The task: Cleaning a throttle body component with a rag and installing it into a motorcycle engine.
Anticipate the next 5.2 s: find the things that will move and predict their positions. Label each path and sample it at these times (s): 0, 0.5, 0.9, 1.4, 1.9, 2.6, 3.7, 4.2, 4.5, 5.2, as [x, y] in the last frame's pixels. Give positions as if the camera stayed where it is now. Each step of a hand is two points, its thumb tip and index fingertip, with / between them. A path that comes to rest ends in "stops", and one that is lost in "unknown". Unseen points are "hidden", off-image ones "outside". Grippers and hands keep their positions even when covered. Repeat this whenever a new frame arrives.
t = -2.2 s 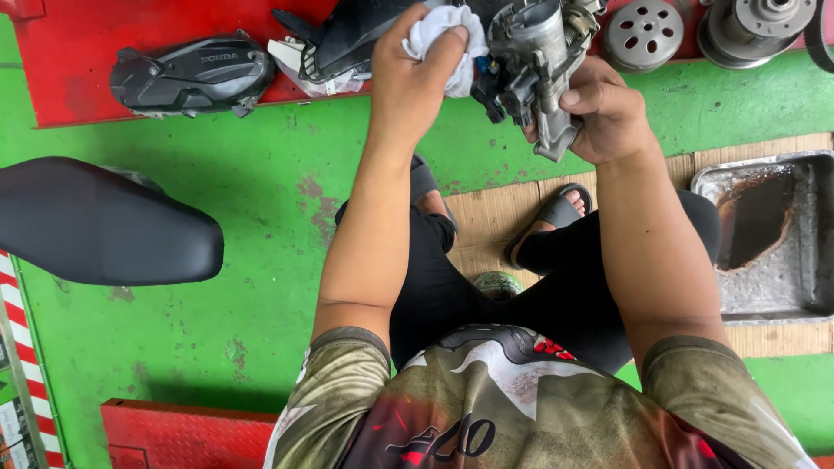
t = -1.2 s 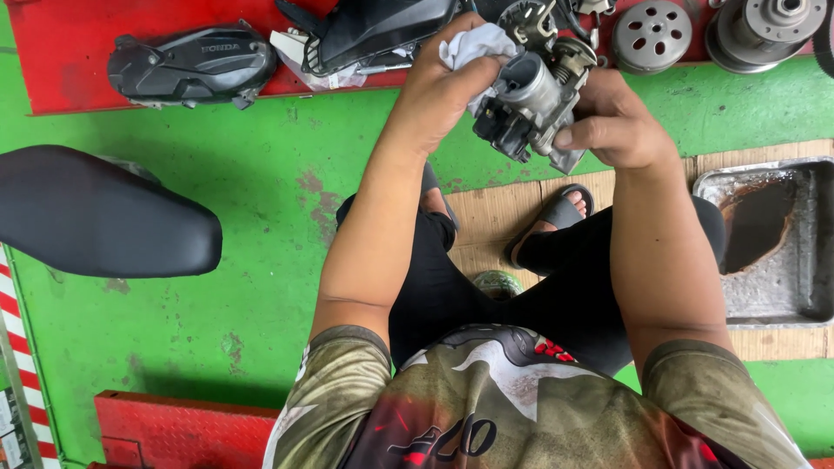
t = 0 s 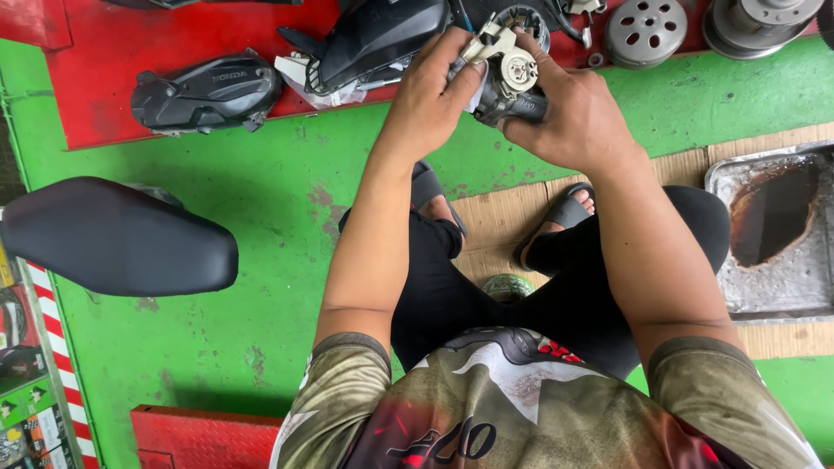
silver metal throttle body: [508, 81] [503, 81] [486, 80] [485, 78] [494, 77] [509, 60] [494, 78] [511, 78] [511, 91] [512, 84]
white rag: [472, 81] [457, 55] [449, 45] [448, 50] [453, 58] [462, 52] [443, 53] [463, 38] [450, 47] [470, 64]
left hand: [478, 65]/[479, 53] [477, 63]/outside [461, 55]/[448, 10] [465, 55]/[456, 10] [470, 58]/[456, 18] [478, 59]/[470, 0] [461, 51]/[454, 13] [478, 58]/outside [474, 73]/[465, 9] [502, 77]/[489, 40]
right hand: [508, 126]/[520, 32] [502, 128]/[509, 41] [489, 123]/[503, 36] [492, 118]/[504, 37] [493, 102]/[500, 66] [517, 110]/[530, 42] [504, 120]/[510, 70] [514, 112]/[522, 90] [538, 116]/[509, 91] [509, 120]/[511, 72]

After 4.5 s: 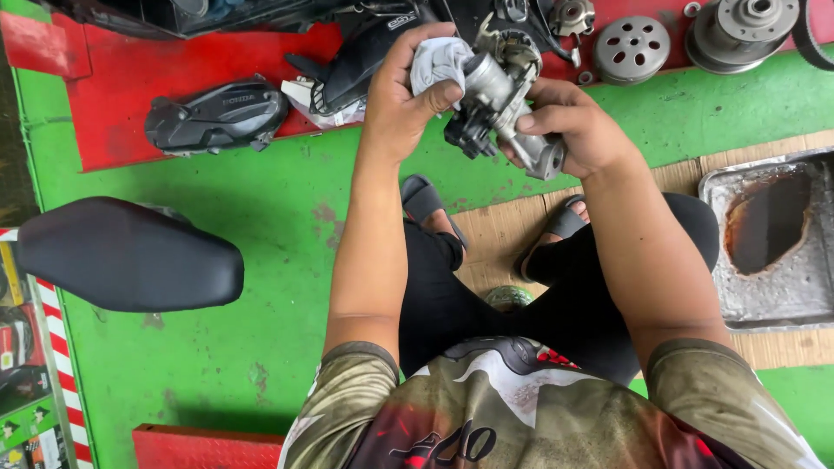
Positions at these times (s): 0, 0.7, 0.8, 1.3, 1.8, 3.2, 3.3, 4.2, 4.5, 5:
silver metal throttle body: [498, 104] [500, 98] [502, 97] [509, 94] [535, 137] [507, 97] [487, 92] [424, 82] [418, 74] [337, 67]
white rag: [439, 65] [460, 81] [461, 80] [470, 46] [494, 72] hidden hidden hidden hidden [414, 114]
left hand: [462, 88]/[452, 31] [490, 92]/[478, 59] [487, 82]/[480, 58] [487, 79]/[480, 41] [524, 114]/[528, 90] [498, 119]/[490, 79] [478, 106]/[471, 79] [424, 117]/[385, 44] [426, 109]/[368, 36] [281, 96]/[373, 40]
right hand: [525, 127]/[497, 105] [498, 132]/[499, 88] [498, 130]/[500, 93] [522, 79]/[509, 73] [552, 57]/[495, 76] [611, 66]/[526, 56] [638, 60]/[575, 26] [500, 174]/[491, 106] [498, 148]/[495, 80] [536, 101]/[522, 131]

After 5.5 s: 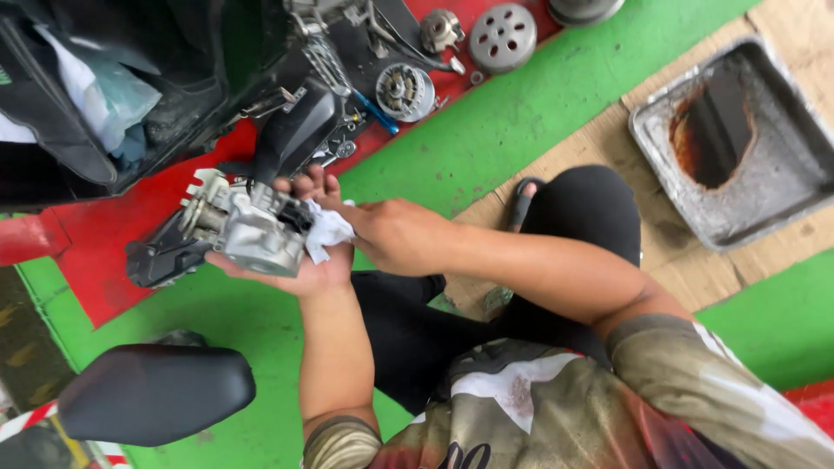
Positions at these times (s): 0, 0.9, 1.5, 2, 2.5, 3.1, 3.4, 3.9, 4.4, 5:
silver metal throttle body: [254, 228] [166, 220] hidden hidden hidden hidden hidden hidden hidden outside
white rag: [327, 229] [244, 259] outside hidden outside outside outside outside outside outside
left hand: [214, 262]/[282, 190] [132, 226]/[224, 192] outside unknown
right hand: [354, 243]/[324, 205] [295, 202]/[274, 137] unknown

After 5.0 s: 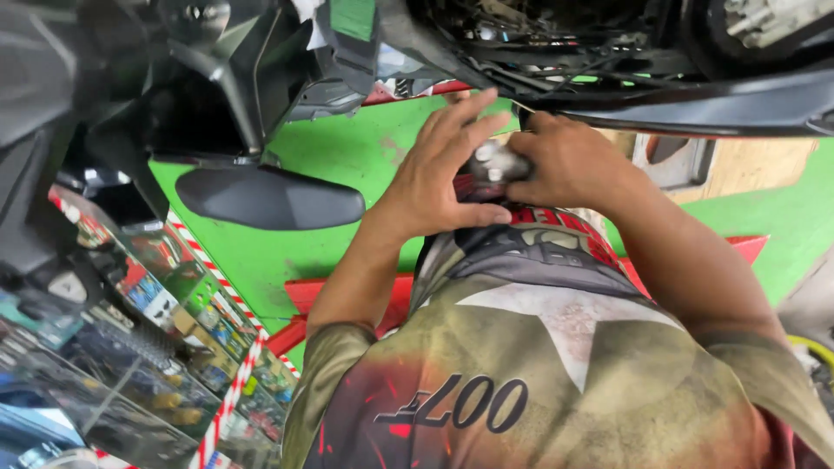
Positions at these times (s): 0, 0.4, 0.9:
silver metal throttle body: [498, 164] [480, 169] [487, 162]
left hand: [511, 218]/[502, 115] [468, 199]/[468, 155] [495, 185]/[473, 156]
right hand: [513, 189]/[519, 156] [486, 189]/[496, 149] [506, 171]/[509, 137]

